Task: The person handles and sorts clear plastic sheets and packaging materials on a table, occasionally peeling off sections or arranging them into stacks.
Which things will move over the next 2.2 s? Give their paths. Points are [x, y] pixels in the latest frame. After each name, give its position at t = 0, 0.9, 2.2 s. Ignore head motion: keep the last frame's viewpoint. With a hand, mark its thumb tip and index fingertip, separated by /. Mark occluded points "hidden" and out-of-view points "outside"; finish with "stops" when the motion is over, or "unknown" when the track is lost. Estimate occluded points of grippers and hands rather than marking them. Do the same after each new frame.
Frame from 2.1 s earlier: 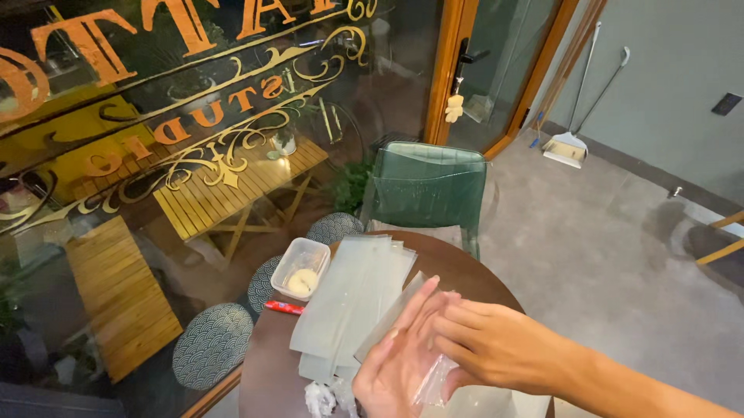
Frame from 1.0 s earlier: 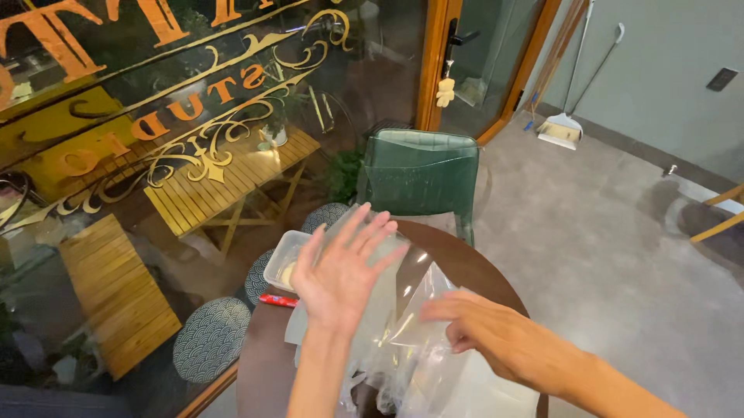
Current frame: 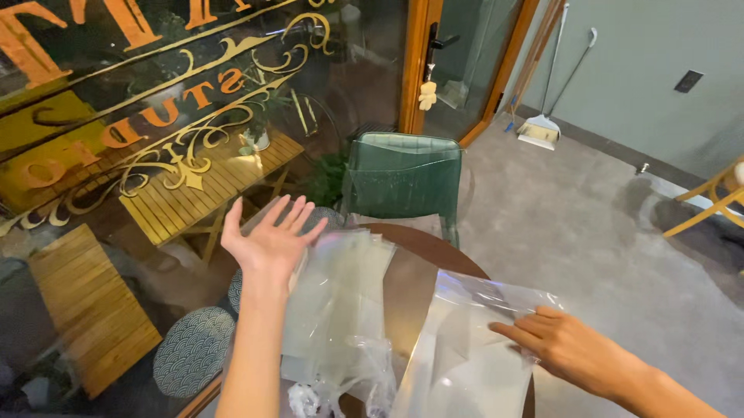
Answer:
clear plastic sheet: [465, 323] [472, 313] [486, 331]
thin clear film strip: [320, 290] [345, 236] [406, 227]
left hand: [244, 202]/[289, 196] [320, 221]/[333, 235] [466, 260]/[458, 268]
right hand: [523, 350]/[493, 325] [544, 305]/[528, 297] [521, 374]/[509, 367]

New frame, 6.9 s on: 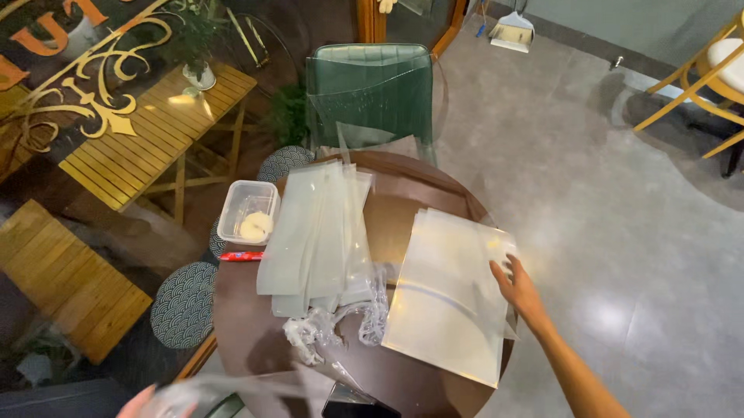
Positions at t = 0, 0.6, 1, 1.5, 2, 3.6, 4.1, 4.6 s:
crumpled plastic film wad: [306, 337] [306, 337] [306, 337] [309, 336] [319, 329] [283, 377] [292, 384] [298, 382]
thin clear film strip: [215, 392] [319, 369] [325, 382] hidden hidden hidden hidden hidden
left hand: [172, 369]/[198, 371] [333, 360]/[276, 364] [330, 398]/[326, 378] [322, 356]/[308, 348] [383, 309]/[311, 335] [284, 377]/[289, 371] [278, 393]/[284, 375] [307, 387]/[295, 383]
right hand: [491, 263]/[507, 256] [495, 295]/[502, 290] [491, 298]/[497, 292] [491, 299]/[500, 291] [489, 301]/[501, 293] [496, 306]/[513, 302] [495, 311]/[509, 304] [481, 328]/[501, 300]

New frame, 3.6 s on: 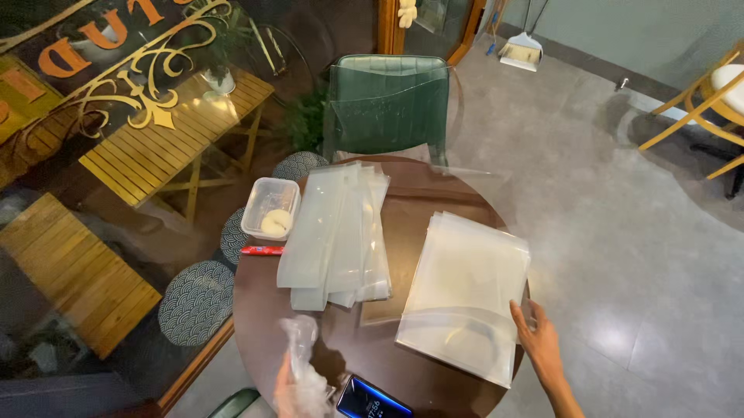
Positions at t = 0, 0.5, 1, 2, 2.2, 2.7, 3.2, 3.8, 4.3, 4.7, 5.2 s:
clear plastic sheet: [448, 253] [448, 255] [449, 253] [452, 258] [455, 258] [450, 263] [456, 260] [454, 262] [457, 261] stops
crumpled plastic film wad: [305, 366] [312, 373] [315, 374] [335, 338] [340, 349] [352, 353] stops
left hand: [304, 367]/[308, 362] [296, 383]/[303, 366] [323, 381]/[311, 376] [349, 348]/[338, 321] [362, 357]/[337, 329] [469, 304]/[470, 293] [487, 293]/[483, 273] [507, 303]/[488, 282] [491, 401]/[501, 388] [563, 366]/[562, 323] [559, 391]/[550, 393]
right hand: [512, 305]/[527, 303] [511, 310]/[524, 305] [497, 326]/[516, 300] [536, 320]/[529, 331] [544, 292]/[535, 314] [548, 257]/[536, 291] [559, 257]/[547, 290] [554, 260]/[543, 294] [558, 255]/[546, 290] [562, 252]/[550, 286] [561, 249]/[549, 283]

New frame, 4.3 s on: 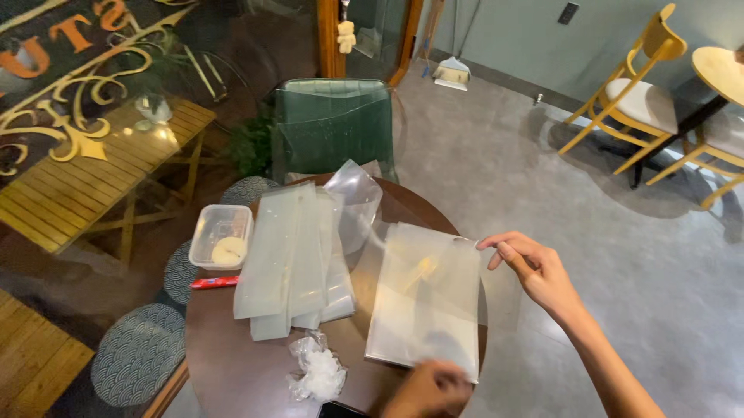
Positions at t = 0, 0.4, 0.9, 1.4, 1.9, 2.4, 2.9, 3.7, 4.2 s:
clear plastic sheet: [414, 260] [419, 257] [419, 258] [424, 256] [423, 257] [420, 260] [406, 281] [410, 252] [395, 257]
left hand: [460, 392]/[467, 379] [516, 341]/[511, 305] [516, 367]/[509, 371] [489, 343]/[458, 295] [500, 394]/[481, 394] [395, 314]/[406, 304] [354, 230]/[347, 244] [291, 260]/[288, 266] [301, 309]/[301, 304]
right hand: [499, 243]/[494, 275] [502, 239]/[496, 271] [501, 236]/[495, 269] [506, 236]/[500, 270] [507, 236]/[501, 268] [511, 271]/[507, 294] [507, 338]/[506, 339] [471, 299]/[473, 297] [440, 333]/[449, 323]

